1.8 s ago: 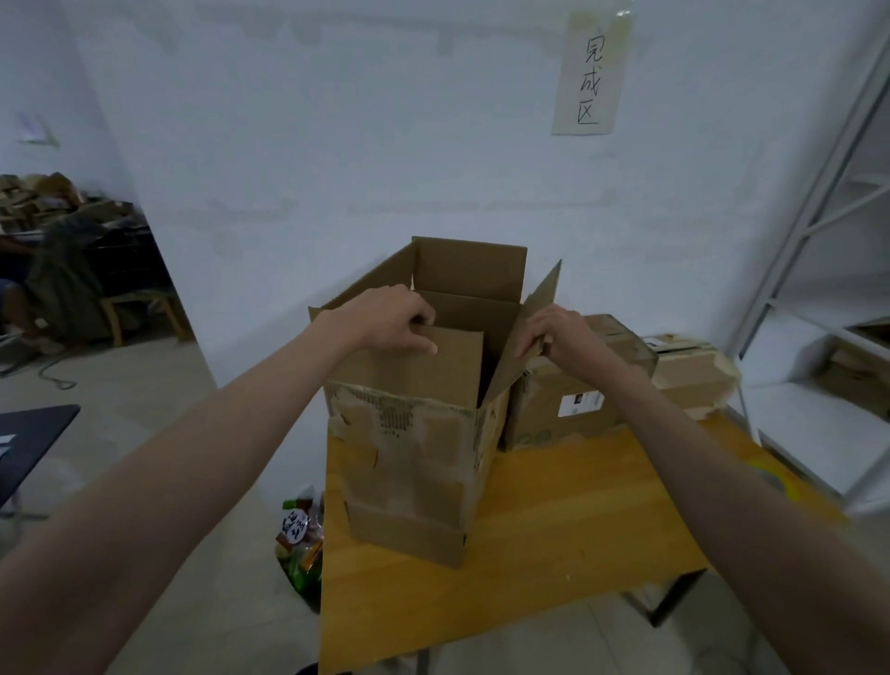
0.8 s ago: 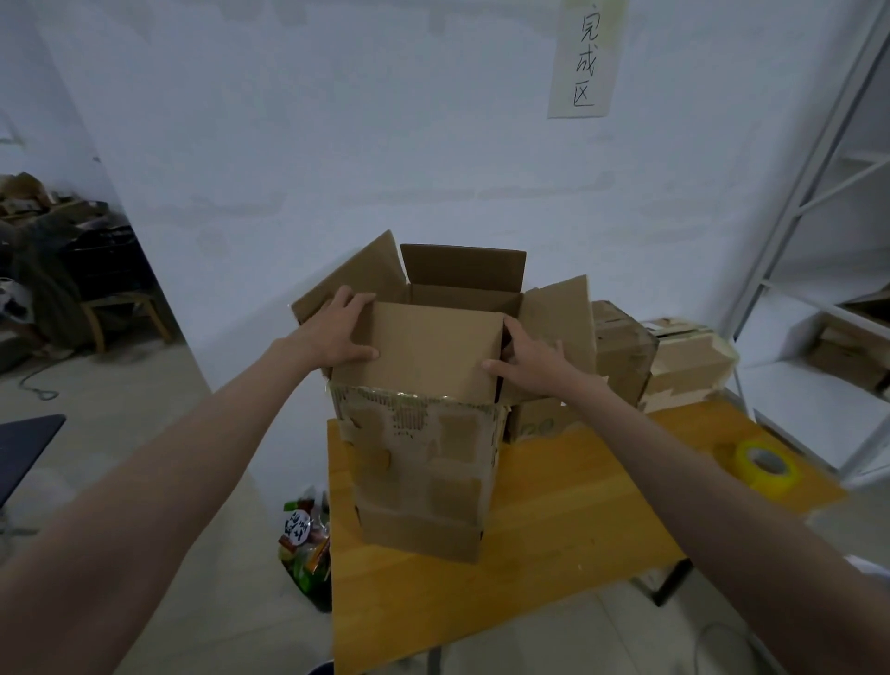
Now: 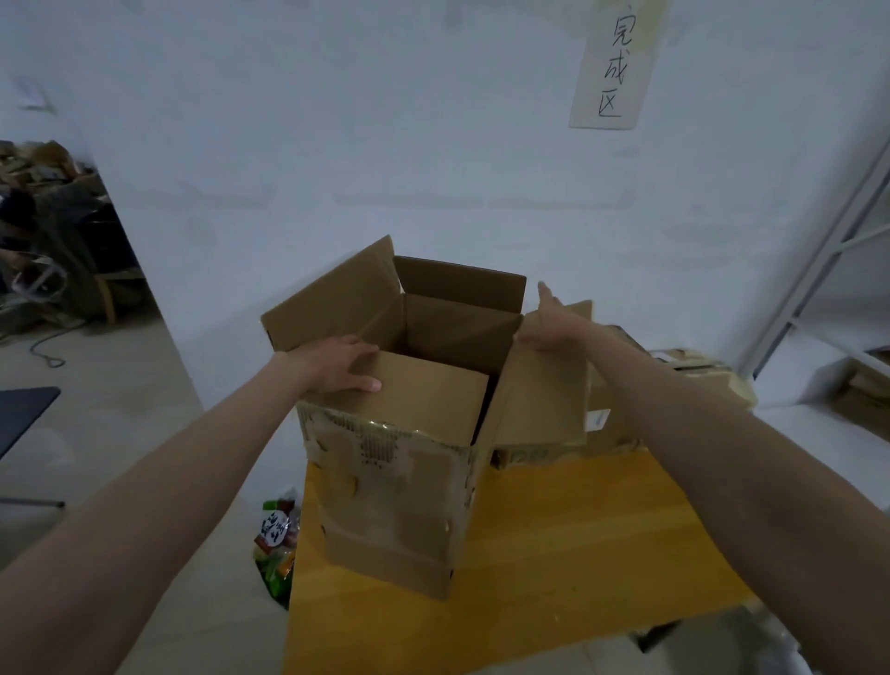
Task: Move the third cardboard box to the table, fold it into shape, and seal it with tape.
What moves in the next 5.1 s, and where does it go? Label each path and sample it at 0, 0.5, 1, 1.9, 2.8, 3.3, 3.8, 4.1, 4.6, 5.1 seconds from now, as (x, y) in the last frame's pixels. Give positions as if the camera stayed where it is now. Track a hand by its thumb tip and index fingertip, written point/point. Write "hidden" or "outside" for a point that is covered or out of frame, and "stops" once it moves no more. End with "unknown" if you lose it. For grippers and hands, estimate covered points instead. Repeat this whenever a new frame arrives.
large worn cardboard box: (410, 425) (403, 428) (404, 432) (416, 438) (410, 437) (435, 446) (465, 437) (472, 424) (452, 418) (455, 483)
left hand: (380, 385)/(376, 345) (385, 381)/(377, 346) (389, 380)/(378, 352) (421, 376)/(413, 345) (384, 363)/(370, 341) (419, 378)/(388, 352) (458, 379)/(417, 356) (475, 386)/(434, 359) (473, 399)/(432, 362) (478, 436)/(431, 409)
right hand: (513, 339)/(540, 287) (473, 337)/(483, 336) (476, 363)/(474, 342) (522, 338)/(527, 352) (439, 359)/(457, 340) (475, 376)/(493, 356) (503, 368)/(512, 348) (512, 371)/(520, 349) (505, 388)/(517, 358) (512, 422)/(517, 396)

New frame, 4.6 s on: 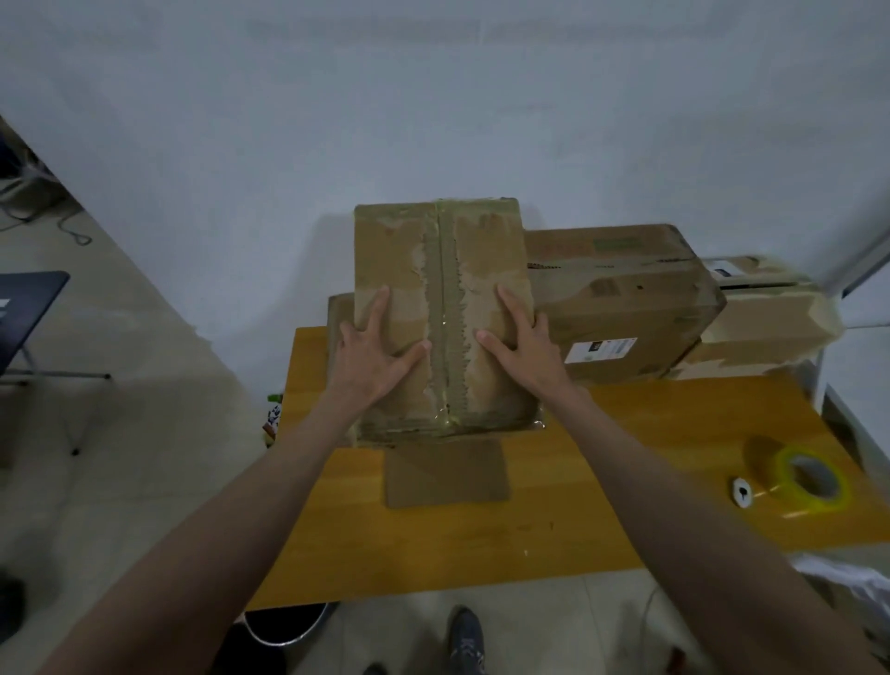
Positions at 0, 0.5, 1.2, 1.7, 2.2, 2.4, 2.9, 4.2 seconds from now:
large worn cardboard box: (442, 334) (446, 406) (450, 400) (456, 403) (441, 400) stops
yellow tape roll: (811, 479) (811, 479) (811, 479) (811, 479) (811, 479) (811, 479) (822, 474) (747, 433)
left hand: (432, 340)/(385, 287) (430, 390)/(380, 348) (429, 363)/(392, 320) (459, 351)/(445, 297) (719, 390)/(711, 336) (780, 430)/(769, 382) (779, 474)/(770, 438) (720, 439)/(717, 396)
right hand: (476, 327)/(500, 284) (480, 372)/(497, 334) (477, 351)/(484, 316) (527, 339)/(523, 297) (798, 425)/(814, 381) (873, 463)/(880, 420) (819, 504)/(827, 479) (747, 487)/(750, 449)

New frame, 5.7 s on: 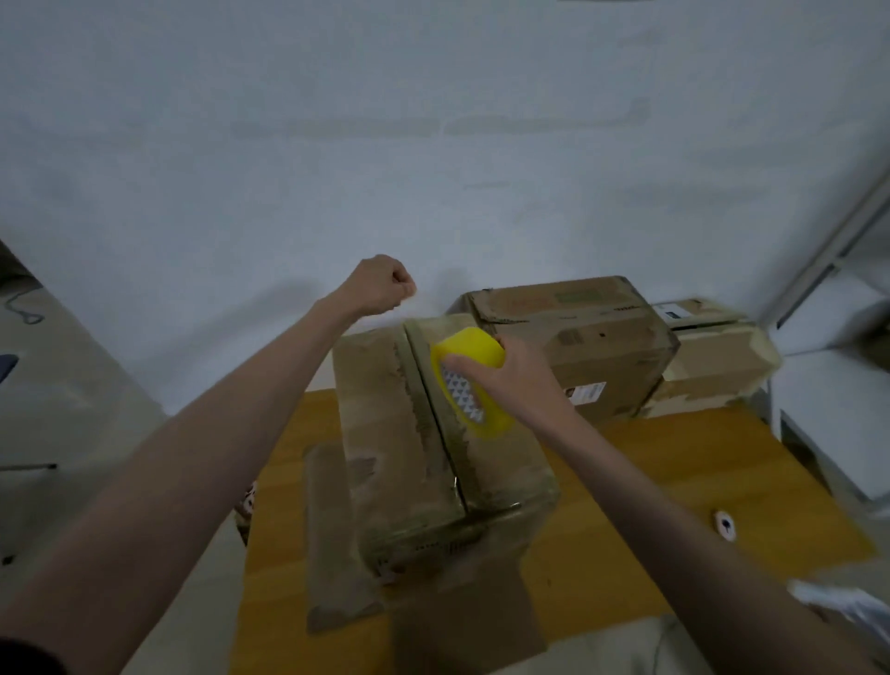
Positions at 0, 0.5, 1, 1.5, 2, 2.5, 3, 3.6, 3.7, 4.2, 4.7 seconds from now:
large worn cardboard box: (438, 459) (438, 459) (438, 459) (424, 458) (420, 454) (414, 447) (409, 448) (408, 457) (407, 453) (402, 448) (404, 439)
yellow tape roll: (471, 381) (429, 367) (418, 354) (422, 356) (414, 354) (415, 363) (430, 391) (441, 400) (439, 402) (455, 440) (462, 471)
left hand: (409, 287)/(407, 293) (396, 294)/(399, 296) (399, 307)/(401, 309) (398, 321)/(405, 323) (406, 326)/(406, 323) (392, 336)/(410, 323) (392, 365)/(412, 332) (399, 400)/(427, 363) (397, 400)/(425, 363) (402, 420)/(434, 379) (407, 438)/(438, 395)
right hand: (450, 356)/(469, 349) (402, 336)/(440, 357) (387, 322)/(427, 336) (389, 320)/(431, 334) (394, 347)/(426, 325) (393, 349)/(423, 357) (410, 379)/(439, 374) (427, 417)/(465, 388) (424, 417)/(472, 379) (439, 433)/(478, 393) (450, 469)/(481, 443)

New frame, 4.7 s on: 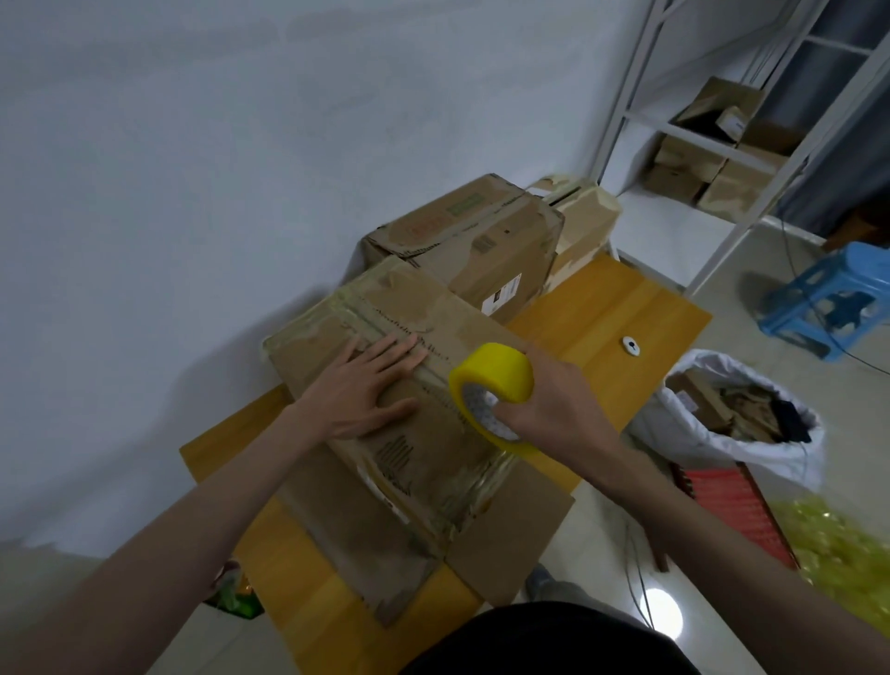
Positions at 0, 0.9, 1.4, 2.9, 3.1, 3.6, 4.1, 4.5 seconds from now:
large worn cardboard box: (403, 404) (416, 399) (418, 400) (409, 398) (420, 410) stops
yellow tape roll: (495, 397) (560, 442) (568, 470) (565, 495) stops
left hand: (416, 398)/(423, 343) (456, 431)/(461, 372) (454, 431)/(462, 374) (483, 400)/(477, 364) (524, 372)/(512, 326) (645, 324)/(633, 287) (639, 340)/(620, 318) (619, 348)/(602, 327)
right hand: (492, 400)/(505, 363) (551, 442)/(562, 395) (549, 475)/(577, 447) (578, 396)/(581, 378) (590, 357)/(591, 324) (701, 318)/(696, 291) (676, 335)/(662, 316) (641, 345)/(629, 342)

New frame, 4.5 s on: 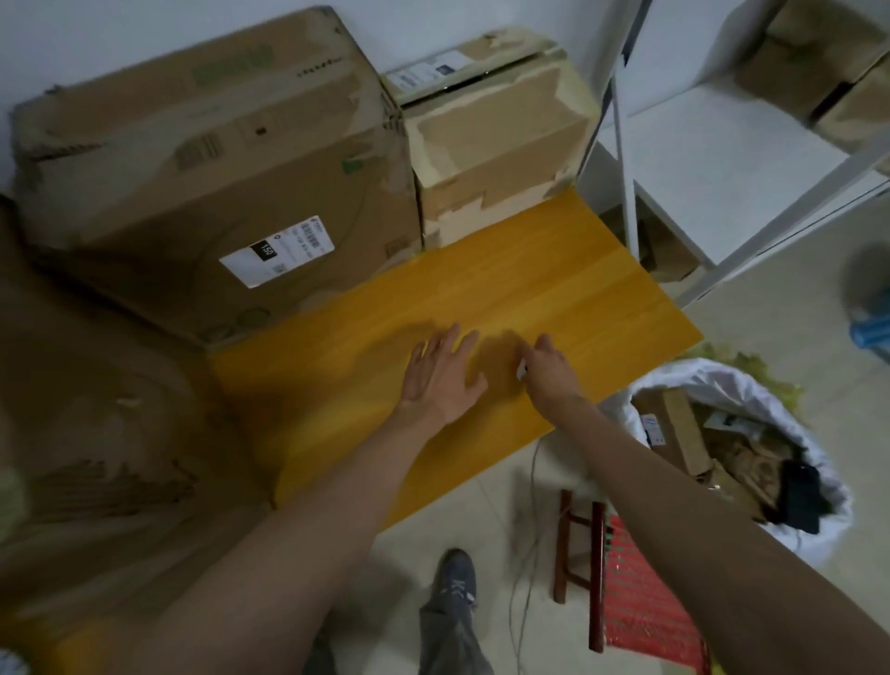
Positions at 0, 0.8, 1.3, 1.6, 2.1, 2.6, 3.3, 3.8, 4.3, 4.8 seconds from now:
small white oval cutter: (523, 369) (115, 351) outside outside outside outside (314, 506) (352, 487) hidden hidden
left hand: (480, 371)/(473, 328) outside outside outside outside outside outside/(1, 654) (213, 638)/(138, 592) (279, 665)/(220, 588) (199, 642)/(212, 565)
right hand: (538, 369)/(524, 356) (126, 361)/(88, 320) outside outside outside outside (314, 509)/(311, 503) (350, 483)/(352, 466) (252, 609)/(264, 615) outside

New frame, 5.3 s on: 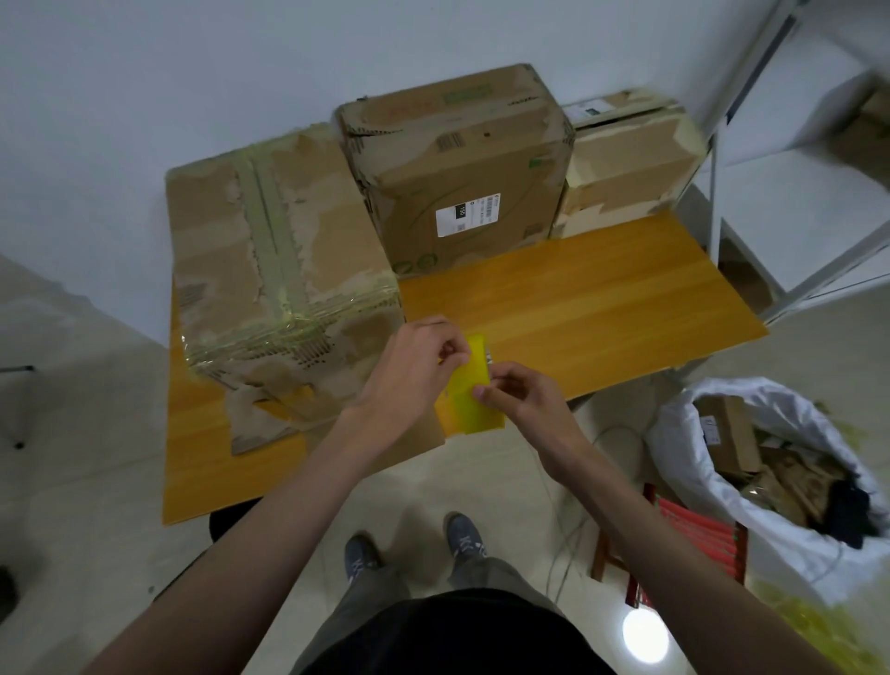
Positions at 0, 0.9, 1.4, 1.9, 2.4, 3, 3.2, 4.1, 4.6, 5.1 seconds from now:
yellow tape roll: (474, 383) (496, 378) (513, 365) (533, 345) (504, 350) stops
left hand: (468, 355)/(466, 356) (478, 329)/(476, 336) (487, 347)/(493, 305) (435, 375)/(435, 344) (418, 360)/(418, 325) (281, 331)/(288, 308) (292, 336)/(288, 315) (294, 339)/(286, 313) (278, 287)/(265, 252) (259, 197)/(244, 163)
right hand: (475, 389)/(486, 389) (497, 380)/(508, 369) (516, 369)/(527, 332) (533, 371)/(515, 344) (502, 338)/(490, 302) (311, 319)/(288, 302) (307, 328)/(303, 313) (300, 324)/(308, 322) (284, 282)/(277, 247) (264, 192)/(257, 157)

